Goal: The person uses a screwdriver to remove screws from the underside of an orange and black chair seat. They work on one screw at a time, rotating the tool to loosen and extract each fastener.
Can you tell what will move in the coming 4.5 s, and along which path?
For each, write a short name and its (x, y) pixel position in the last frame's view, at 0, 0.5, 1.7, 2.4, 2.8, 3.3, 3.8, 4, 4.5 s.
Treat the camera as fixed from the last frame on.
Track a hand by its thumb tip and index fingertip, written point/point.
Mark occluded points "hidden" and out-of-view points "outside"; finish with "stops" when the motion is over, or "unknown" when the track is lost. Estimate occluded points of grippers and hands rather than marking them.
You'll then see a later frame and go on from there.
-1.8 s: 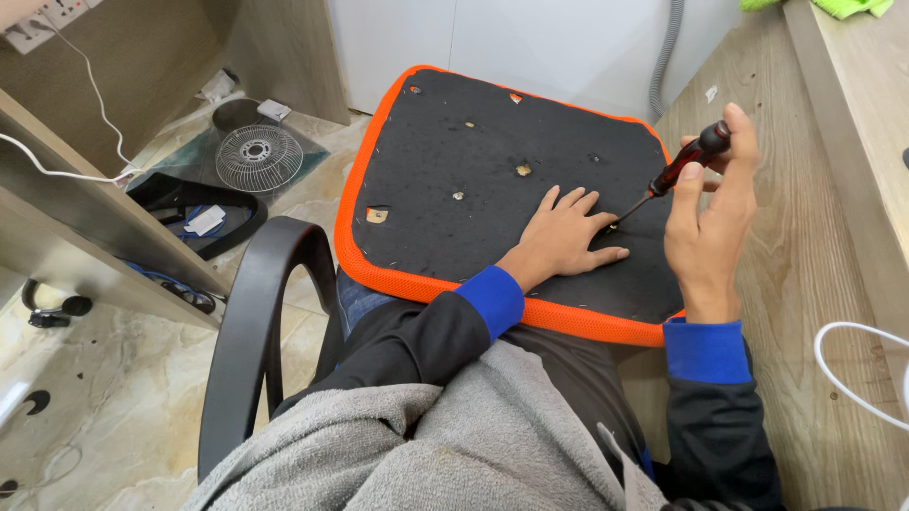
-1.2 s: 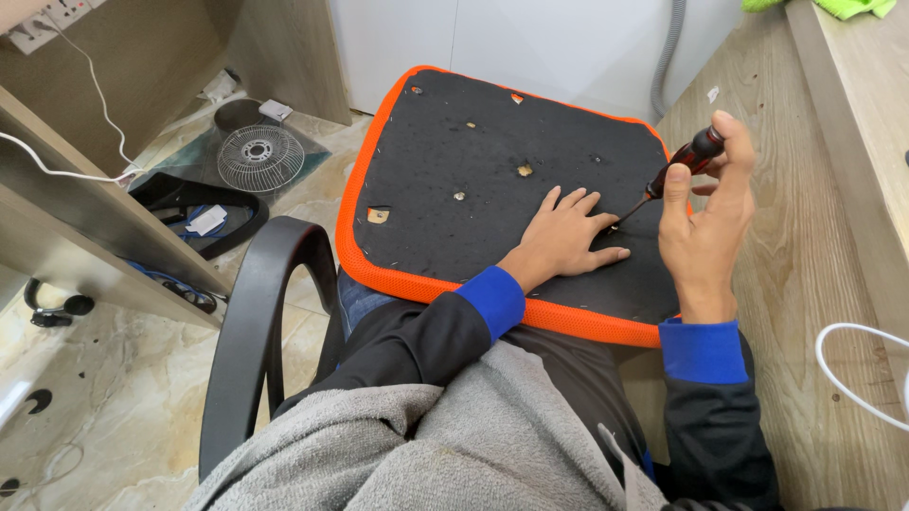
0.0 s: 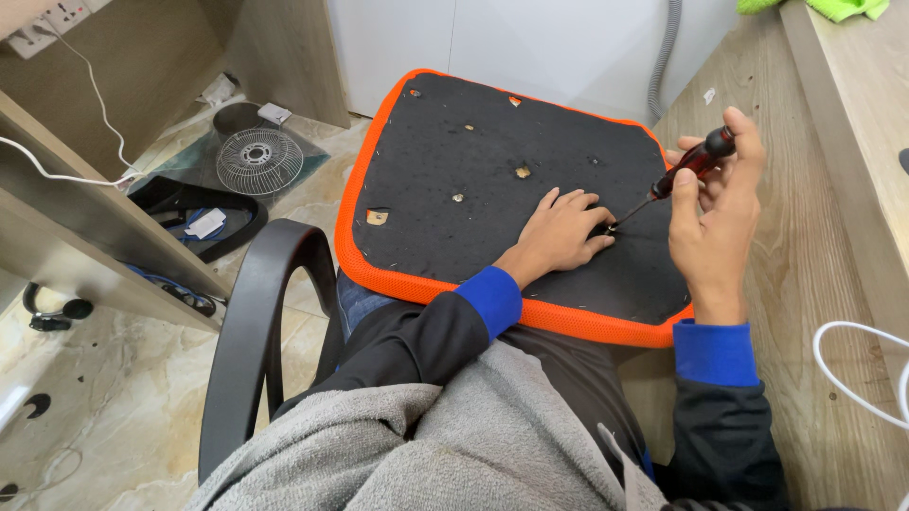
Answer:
right hand: (686, 174)/(732, 119) (674, 166)/(716, 122) (685, 171)/(726, 128) (686, 167)/(728, 127) (681, 165)/(730, 130) (685, 171)/(727, 123) (681, 172)/(724, 124) (668, 165)/(714, 126) (679, 164)/(724, 121)

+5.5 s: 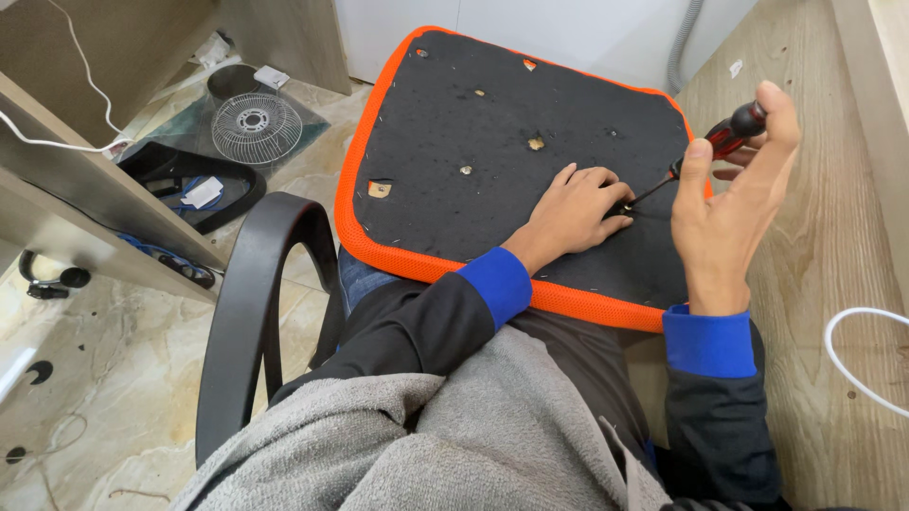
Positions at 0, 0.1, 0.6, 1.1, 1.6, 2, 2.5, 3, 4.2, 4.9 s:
right hand: (701, 147)/(763, 100) (717, 154)/(770, 102) (705, 145)/(759, 92) (717, 154)/(778, 95) (720, 153)/(767, 93) (728, 154)/(777, 90) (714, 140)/(756, 93) (707, 136)/(762, 89) (700, 143)/(752, 96) (709, 153)/(770, 98)

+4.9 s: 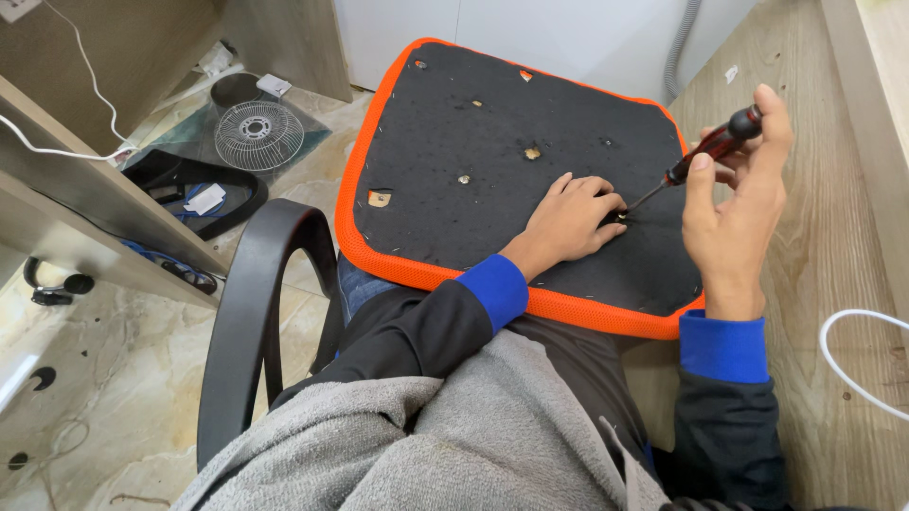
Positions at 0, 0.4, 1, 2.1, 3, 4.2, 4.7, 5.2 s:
right hand: (703, 159)/(762, 106) (700, 160)/(748, 105) (688, 149)/(756, 112) (730, 148)/(772, 100) (722, 146)/(768, 97) (718, 149)/(765, 109) (723, 157)/(759, 116) (691, 165)/(729, 102)

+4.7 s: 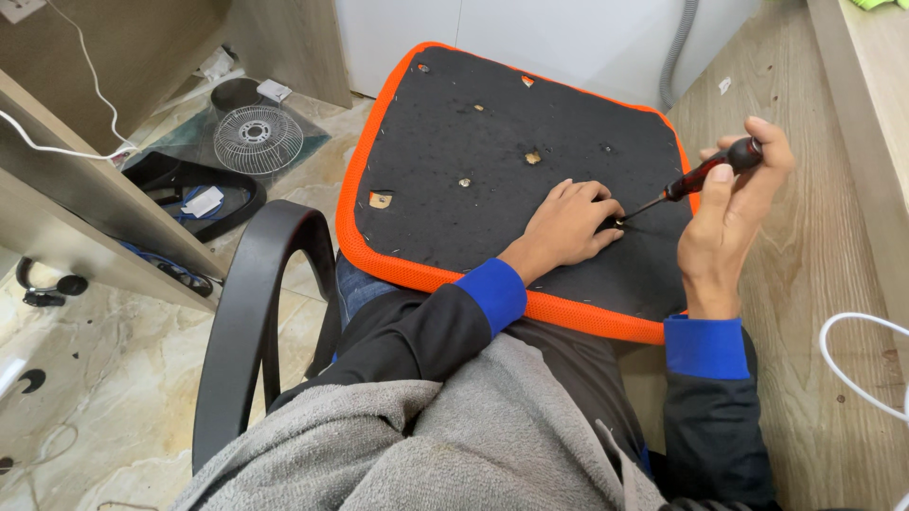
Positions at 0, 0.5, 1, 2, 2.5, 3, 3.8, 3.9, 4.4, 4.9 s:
right hand: (718, 162)/(751, 123) (687, 171)/(722, 109) (707, 173)/(757, 129) (724, 174)/(762, 132) (715, 171)/(756, 134) (711, 172)/(766, 134) (716, 175)/(756, 129) (702, 160)/(747, 126) (693, 158)/(739, 124) (698, 161)/(747, 116)

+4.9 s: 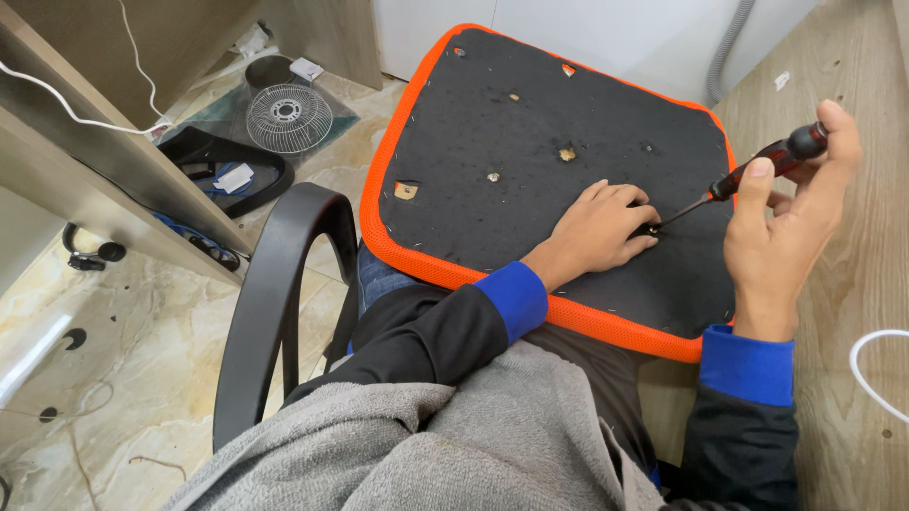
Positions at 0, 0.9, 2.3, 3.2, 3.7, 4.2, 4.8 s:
left hand: (649, 243)/(652, 225) (650, 245)/(654, 226) (650, 245)/(652, 227) (666, 242)/(649, 225) stops
right hand: (757, 169)/(821, 121) (769, 180)/(833, 129) (770, 165)/(828, 131) (767, 187)/(818, 141) (744, 174)/(805, 126) stops

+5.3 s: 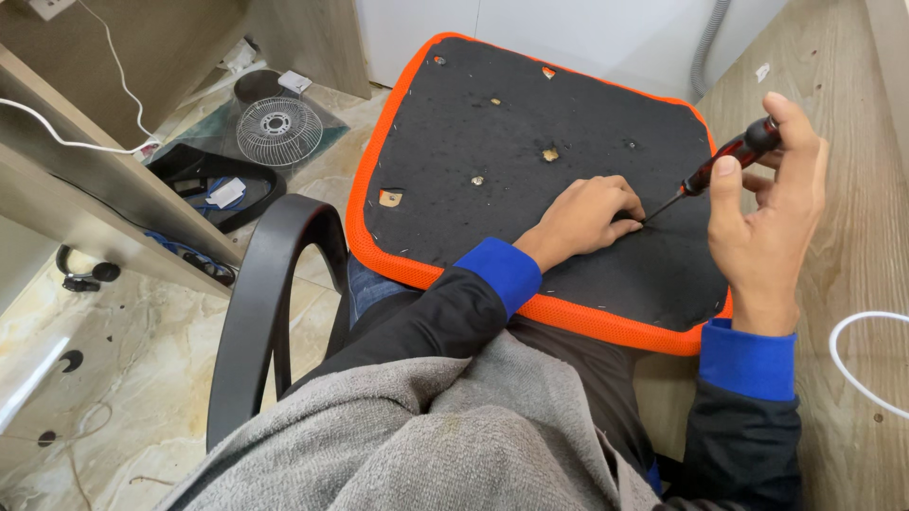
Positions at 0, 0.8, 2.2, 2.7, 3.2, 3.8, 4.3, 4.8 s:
red and black screwdriver: (713, 168) (696, 162) stops
right hand: (724, 156)/(771, 106) (701, 146)/(736, 95) (699, 161)/(744, 107) (700, 160)/(734, 109) (705, 155)/(741, 101) (708, 149)/(749, 100) (699, 155)/(740, 102) (705, 157)/(746, 104)

